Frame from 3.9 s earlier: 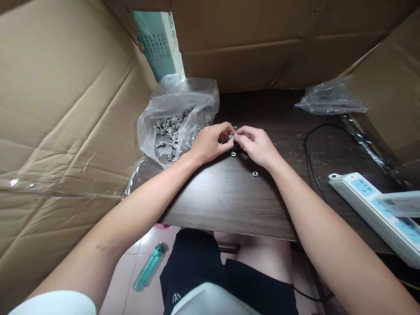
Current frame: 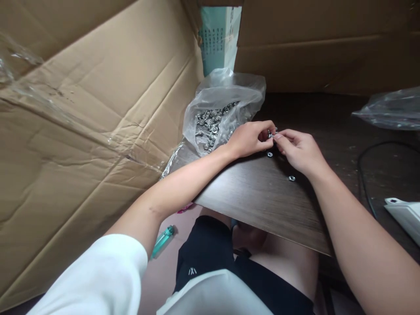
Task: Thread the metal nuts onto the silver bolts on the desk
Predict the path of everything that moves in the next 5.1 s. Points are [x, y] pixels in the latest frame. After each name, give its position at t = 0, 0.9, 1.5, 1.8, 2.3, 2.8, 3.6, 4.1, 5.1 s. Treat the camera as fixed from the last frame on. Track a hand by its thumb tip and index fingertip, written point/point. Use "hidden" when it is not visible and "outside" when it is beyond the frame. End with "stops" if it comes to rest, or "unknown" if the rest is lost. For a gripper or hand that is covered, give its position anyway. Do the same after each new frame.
right hand: [271, 136]/[270, 142] [273, 137]/[271, 141] [271, 134]/[271, 140] [276, 133]/[272, 139] [276, 131]/[271, 139] stops

